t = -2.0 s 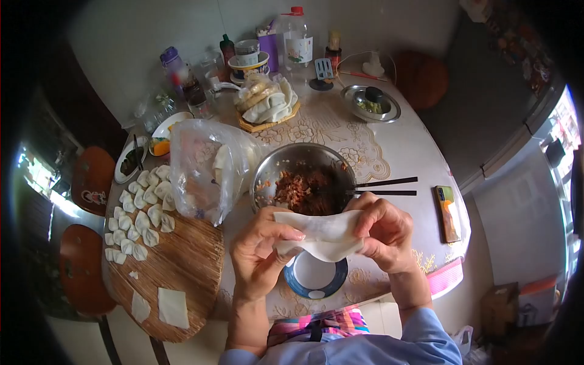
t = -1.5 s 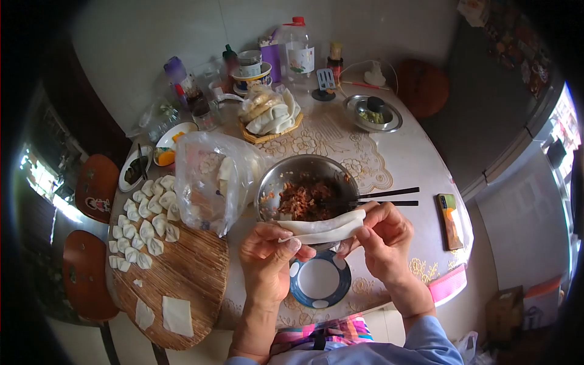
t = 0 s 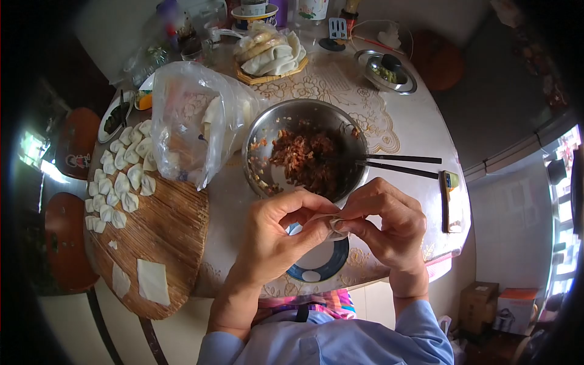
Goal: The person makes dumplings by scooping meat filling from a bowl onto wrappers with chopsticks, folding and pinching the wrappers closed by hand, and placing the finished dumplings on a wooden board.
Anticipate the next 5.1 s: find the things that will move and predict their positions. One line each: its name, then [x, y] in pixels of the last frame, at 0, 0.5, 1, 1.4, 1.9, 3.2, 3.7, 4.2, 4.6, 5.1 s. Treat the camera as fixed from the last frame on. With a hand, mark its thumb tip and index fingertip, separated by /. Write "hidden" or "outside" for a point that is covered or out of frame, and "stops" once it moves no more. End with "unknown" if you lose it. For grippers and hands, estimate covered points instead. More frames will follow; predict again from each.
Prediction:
folded white dumpling: [332, 227] [337, 206] [310, 199] [308, 207] [321, 225] [291, 204] [295, 206] [316, 192] [297, 191] [159, 202]
left hand: [328, 222]/[333, 208] [319, 214]/[330, 207] [285, 199]/[294, 194] [288, 209]/[297, 205] [318, 226]/[322, 222] [269, 179]/[282, 191] [281, 177]/[290, 190] [288, 175]/[308, 168] [195, 216]/[222, 173] [126, 294]/[120, 261]
right hand: [343, 223]/[349, 213] [334, 222]/[346, 186] [358, 267]/[332, 251] [345, 277]/[318, 249] [323, 238]/[339, 200] [275, 237]/[286, 173] [290, 234]/[305, 185] [312, 208]/[312, 175] [287, 207]/[277, 167] [150, 208]/[144, 194]

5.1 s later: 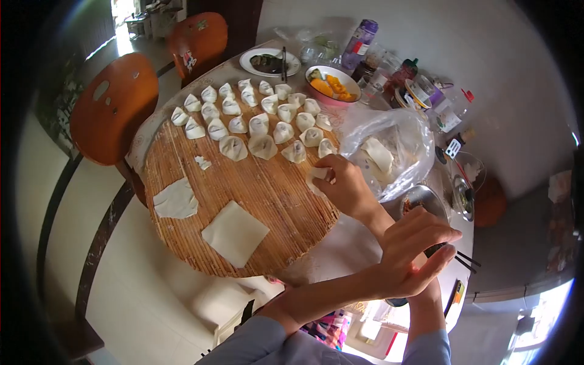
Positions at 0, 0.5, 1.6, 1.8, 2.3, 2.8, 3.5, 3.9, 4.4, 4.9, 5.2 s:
folded white dumpling: [318, 179] [308, 169] stops
square dumpling wrapper: [235, 234] [235, 234] [228, 232] [235, 226] [369, 156] [432, 222] [404, 207] [385, 203] stops
pair of black chopsticks: [464, 259] [464, 259] [464, 259] [464, 259] [464, 259] [464, 259] [468, 242] [473, 243] [466, 231] [454, 231] [452, 233]
left hand: [451, 249]/[456, 230] [452, 266]/[447, 259] [448, 262]/[441, 261] [447, 254]/[441, 255] [381, 188]/[387, 175] [434, 217]/[438, 218] [424, 206]/[418, 195] [405, 190]/[400, 183] [396, 183]/[400, 181] [396, 184]/[400, 180] unknown
right hand: [318, 179]/[319, 164] [266, 235]/[255, 226] [241, 253]/[238, 248] [244, 214]/[242, 210] [399, 143]/[393, 136] [424, 273]/[430, 255] [464, 232]/[458, 236] [478, 245]/[473, 245] [462, 223]/[459, 224] [452, 228]/[450, 227] [455, 227]/[447, 229]

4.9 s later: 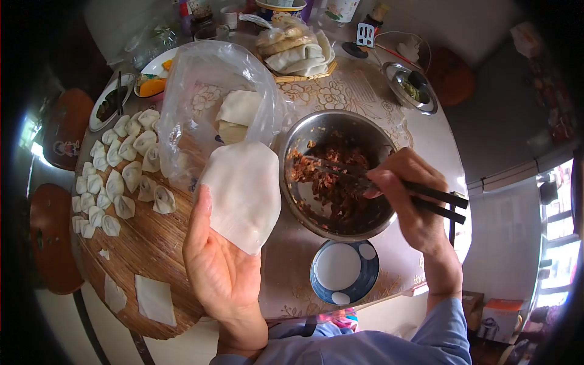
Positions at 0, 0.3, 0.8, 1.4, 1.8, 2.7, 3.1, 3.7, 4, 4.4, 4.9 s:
square dumpling wrapper: [241, 194] [238, 195] [232, 195] [237, 201] [269, 207] [299, 210] [315, 221] [243, 203] [233, 201] stops
pair of black chopsticks: [388, 184] [386, 186] [380, 199] [395, 194] [414, 193] [428, 270] [408, 204] [442, 198] [425, 225] [397, 224] [403, 211]
right hand: [381, 179]/[376, 178] [387, 173]/[376, 180] [377, 190]/[365, 194] [427, 176]/[405, 182] [451, 185]/[431, 185] [481, 300]/[467, 279] [471, 184]/[450, 196] [488, 186]/[466, 192] [442, 226]/[426, 219] [403, 227]/[396, 219] [405, 205]/[398, 204]

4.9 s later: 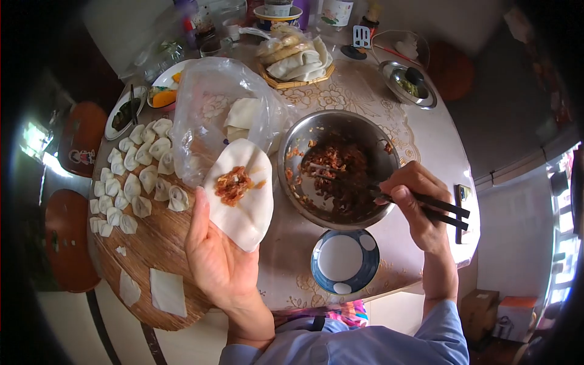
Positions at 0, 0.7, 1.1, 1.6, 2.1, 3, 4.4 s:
square dumpling wrapper: [238, 193] [236, 194] [239, 194] [245, 196] [260, 235] [287, 215] [321, 188]
pair of black chopsticks: [388, 194] [367, 184] [375, 193] [403, 191] [390, 207] [427, 191] [400, 184]
left hand: [195, 197]/[221, 170] [192, 199]/[221, 170] [195, 197]/[224, 168] [206, 193]/[231, 167] [230, 230]/[249, 208] [252, 202]/[281, 178] [288, 162]/[325, 149]
right hand: [391, 190]/[386, 190] [365, 172]/[361, 180] [395, 179]/[379, 186] [403, 178]/[393, 182] [376, 201]/[372, 201] [471, 186]/[451, 188] [458, 180]/[441, 185]

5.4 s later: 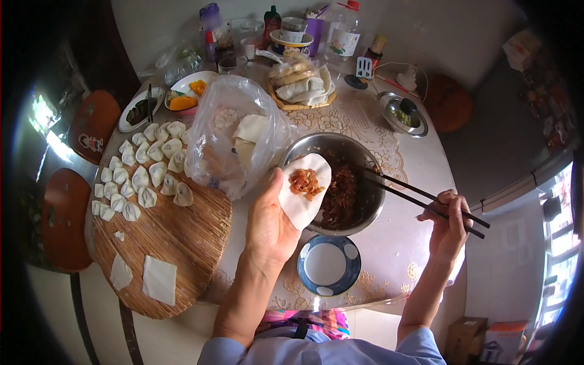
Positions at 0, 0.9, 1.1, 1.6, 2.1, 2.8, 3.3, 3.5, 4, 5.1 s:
square dumpling wrapper: [304, 189] [302, 186] [297, 185] [313, 193] [322, 196] [333, 203] [334, 205] [331, 201] [328, 199] [311, 192]
pair of black chopsticks: [411, 194] [390, 197] [410, 183] [390, 187] [397, 187] [397, 196] [401, 196] [401, 196] [404, 197] [412, 191]
left hand: [277, 169]/[303, 161] [273, 168]/[303, 158] [268, 168]/[297, 158] [290, 171]/[318, 165] [300, 171]/[331, 168] [315, 176]/[344, 176] [318, 178]/[344, 176] [313, 176]/[339, 172] [308, 175]/[335, 171] [286, 170]/[311, 163]
right hand: [458, 198]/[442, 200] [436, 198]/[421, 202] [462, 191]/[447, 194] [445, 174]/[430, 183] [446, 175]/[431, 181] [447, 186]/[432, 193] [452, 187]/[438, 194] [450, 187]/[437, 194] [453, 187]/[441, 193] [451, 188]/[436, 192]

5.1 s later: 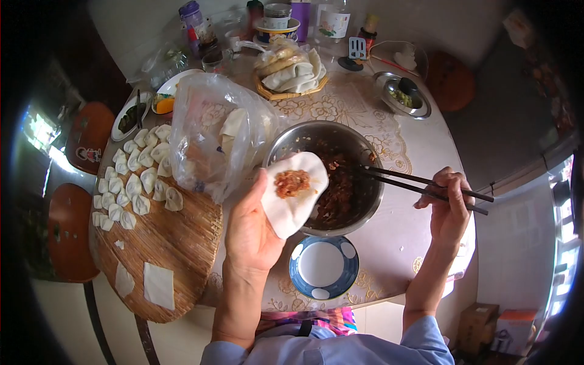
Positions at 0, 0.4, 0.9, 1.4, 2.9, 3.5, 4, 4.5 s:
square dumpling wrapper: [293, 192] [316, 201] [312, 200] [311, 200] [274, 185] [316, 205] stops
pair of black chopsticks: [412, 183] [390, 198] [403, 187] [399, 195] [404, 187] [391, 195] [402, 191] [395, 190]
left hand: [261, 171]/[292, 159] [291, 175]/[322, 167] [285, 173]/[319, 166] [284, 173]/[318, 166] [240, 167]/[274, 154] [289, 176]/[326, 171] stops
right hand: [458, 179]/[440, 184] [442, 181]/[426, 190] [462, 178]/[444, 186] [455, 180]/[438, 188] [434, 178]/[421, 185] [447, 178]/[429, 186] [462, 178]/[444, 187] [448, 175]/[433, 185]

